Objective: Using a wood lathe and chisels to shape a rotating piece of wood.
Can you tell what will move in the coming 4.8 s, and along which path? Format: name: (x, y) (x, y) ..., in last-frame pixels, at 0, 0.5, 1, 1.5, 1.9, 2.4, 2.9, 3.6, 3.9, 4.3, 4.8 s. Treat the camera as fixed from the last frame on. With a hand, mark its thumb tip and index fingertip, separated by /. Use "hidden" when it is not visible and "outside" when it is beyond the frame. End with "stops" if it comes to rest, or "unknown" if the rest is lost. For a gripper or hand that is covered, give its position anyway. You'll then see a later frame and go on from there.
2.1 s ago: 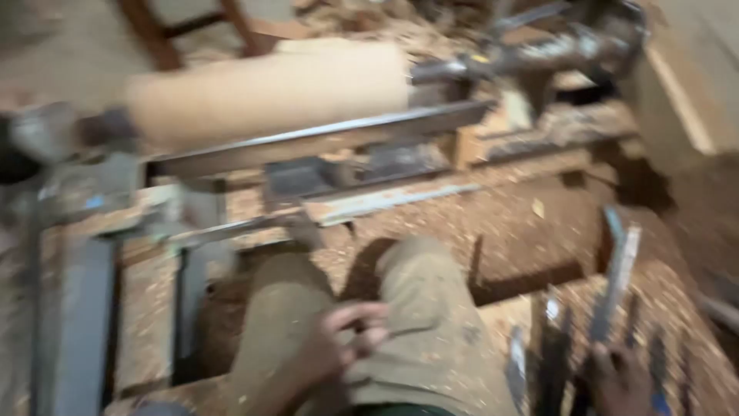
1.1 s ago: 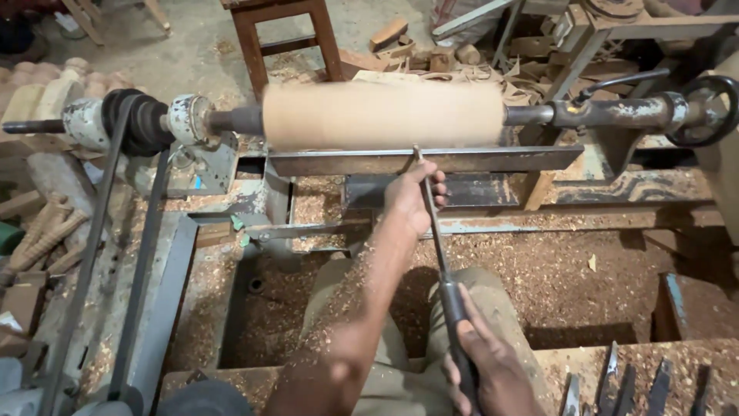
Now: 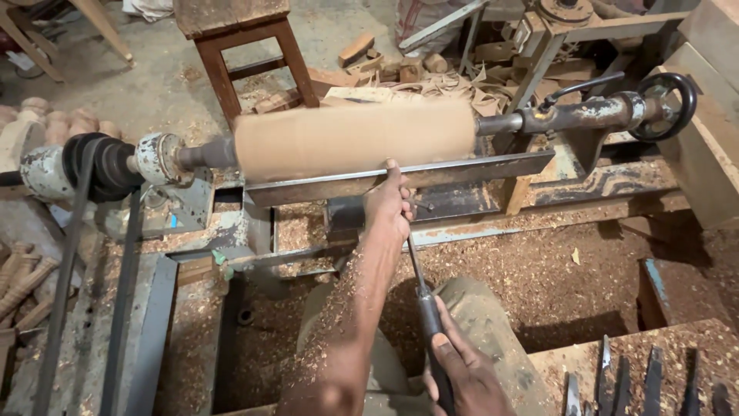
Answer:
thin gouge with dark handle: (423, 291) (420, 291) (420, 288) (421, 284) (421, 284) (422, 285) (422, 283) (425, 279) (424, 280) stops
right hand: (436, 337)/(434, 300) (431, 335)/(432, 299) (431, 332)/(431, 296) (435, 332)/(433, 296) (435, 329)/(432, 295) (432, 329)/(433, 295) (434, 330)/(436, 293) (439, 327)/(438, 294) (438, 327)/(435, 291) (436, 324)/(437, 289) (428, 324)/(432, 292)

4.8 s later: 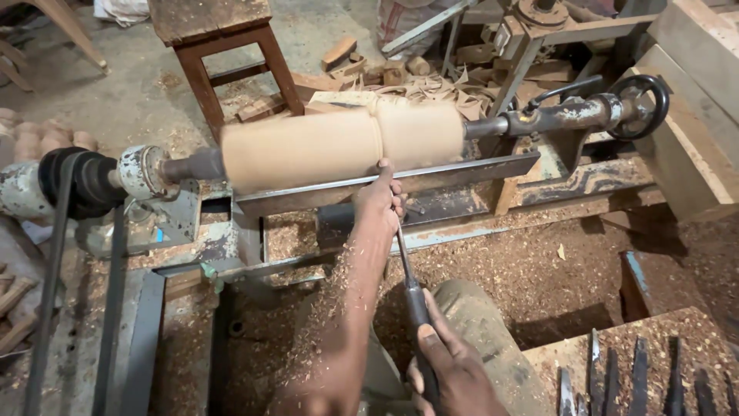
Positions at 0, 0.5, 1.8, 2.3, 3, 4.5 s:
thin gouge with dark handle: (411, 283) (411, 283) (417, 284) (483, 320) outside hidden
left hand: (386, 158)/(393, 180) (387, 160)/(393, 182) (390, 163)/(394, 179) (410, 191)/(428, 206) (386, 322)/(391, 324) (553, 379)/(545, 326)
right hand: (421, 328)/(424, 296) (422, 334)/(423, 294) (430, 328)/(428, 293) (518, 388)/(509, 333) outside unknown

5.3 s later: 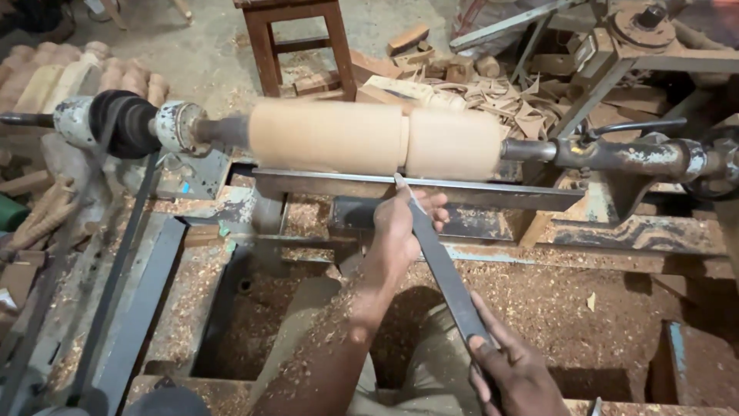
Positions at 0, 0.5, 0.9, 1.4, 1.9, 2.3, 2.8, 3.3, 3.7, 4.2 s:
wide flat steel chisel: (448, 281) (446, 274) (440, 277) (472, 268) (469, 270) (462, 271) (484, 266) (480, 263) (480, 262) (490, 255)
left hand: (399, 186)/(426, 195) (394, 174)/(424, 195) (399, 171)/(422, 192) (393, 175)/(428, 193) (394, 172)/(429, 194) (399, 171)/(427, 195) (397, 174)/(430, 195) (399, 171)/(425, 194) stops
right hand: (470, 339)/(470, 300) (464, 332)/(465, 293) (451, 331)/(456, 295) (499, 317)/(491, 281) (483, 322)/(478, 284) (470, 323)/(471, 286) (503, 316)/(497, 278) (492, 314)/(487, 273) (495, 310)/(488, 274) (509, 304)/(498, 271)

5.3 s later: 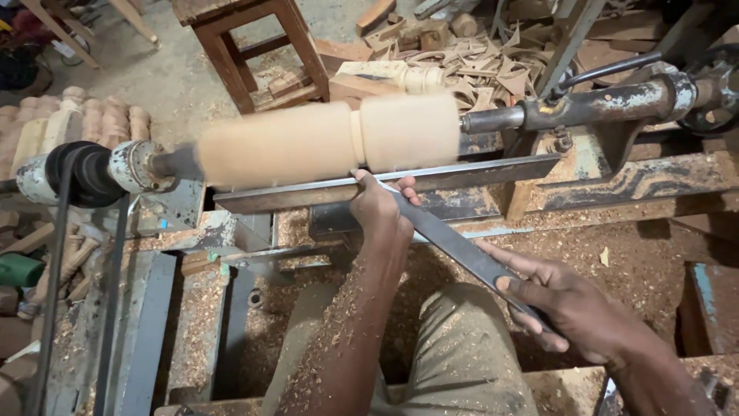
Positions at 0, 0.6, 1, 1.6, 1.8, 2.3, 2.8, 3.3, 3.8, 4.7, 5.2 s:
wide flat steel chisel: (455, 246) (440, 261) (448, 246) (438, 266) (443, 260) (451, 246) (435, 264) (448, 252) (444, 257) (417, 284) outside
left hand: (356, 171)/(386, 178) (359, 169)/(392, 183) (352, 173)/(384, 179) (359, 170)/(397, 185) (355, 172)/(395, 185) (350, 178)/(391, 182) (357, 173)/(398, 187) (350, 179)/(389, 184) (354, 174)/(395, 186) (367, 196)/(406, 213) (411, 381)/(410, 354)
right hand: (506, 282)/(486, 247) (471, 307)/(465, 268) (500, 294)/(479, 256) (464, 318)/(461, 277) (479, 308)/(470, 273) (503, 294)/(482, 259) (464, 325)/(460, 283) (496, 301)/(480, 265) (471, 313)/(465, 274) (465, 343)/(463, 315) outside/(578, 415)

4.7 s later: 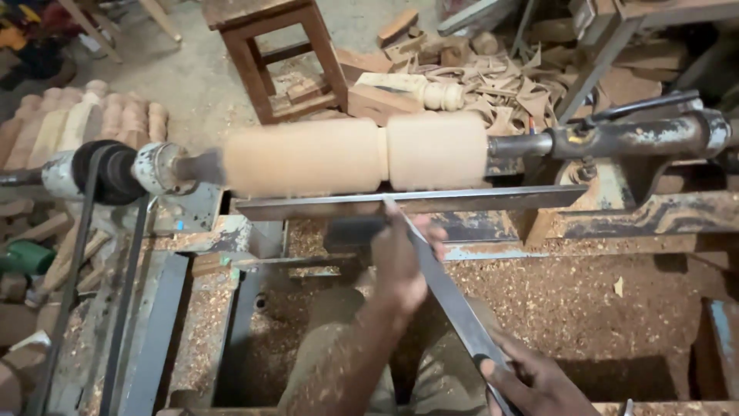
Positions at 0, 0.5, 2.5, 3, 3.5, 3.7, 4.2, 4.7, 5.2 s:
wide flat steel chisel: (450, 298) outside outside stops
long round steel gouge: hidden hidden hidden hidden (437, 335) (440, 319) (445, 321) (455, 331) (474, 330)
left hand: (392, 204)/(429, 223) (427, 392)/(426, 364) unknown
right hand: (485, 357)/(482, 328) outside unknown

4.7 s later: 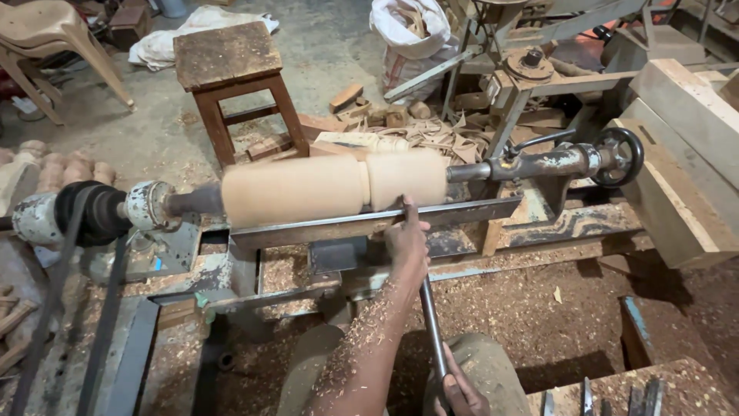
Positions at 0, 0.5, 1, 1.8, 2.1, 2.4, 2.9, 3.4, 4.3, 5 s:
long round steel gouge: (432, 321) (448, 318) (460, 312) (463, 313) (451, 312) (441, 309) (437, 310) (456, 305) (484, 305) (445, 308)
left hand: (410, 198)/(424, 229) (432, 194)/(444, 226) (444, 190)/(460, 224) (420, 194)/(442, 223) (404, 195)/(422, 226) (388, 193)/(412, 224) (394, 189)/(414, 221) (418, 187)/(440, 220) (449, 186)/(467, 219) (393, 194)/(415, 222)
right hand: (447, 380)/(446, 351) (459, 376)/(457, 349) (470, 373)/(473, 345) (484, 372)/(481, 340) (475, 371)/(471, 339) (466, 370)/(462, 336) (460, 372)/(457, 337) (475, 369)/(477, 338) (502, 365)/(509, 336) (469, 370)/(471, 336)

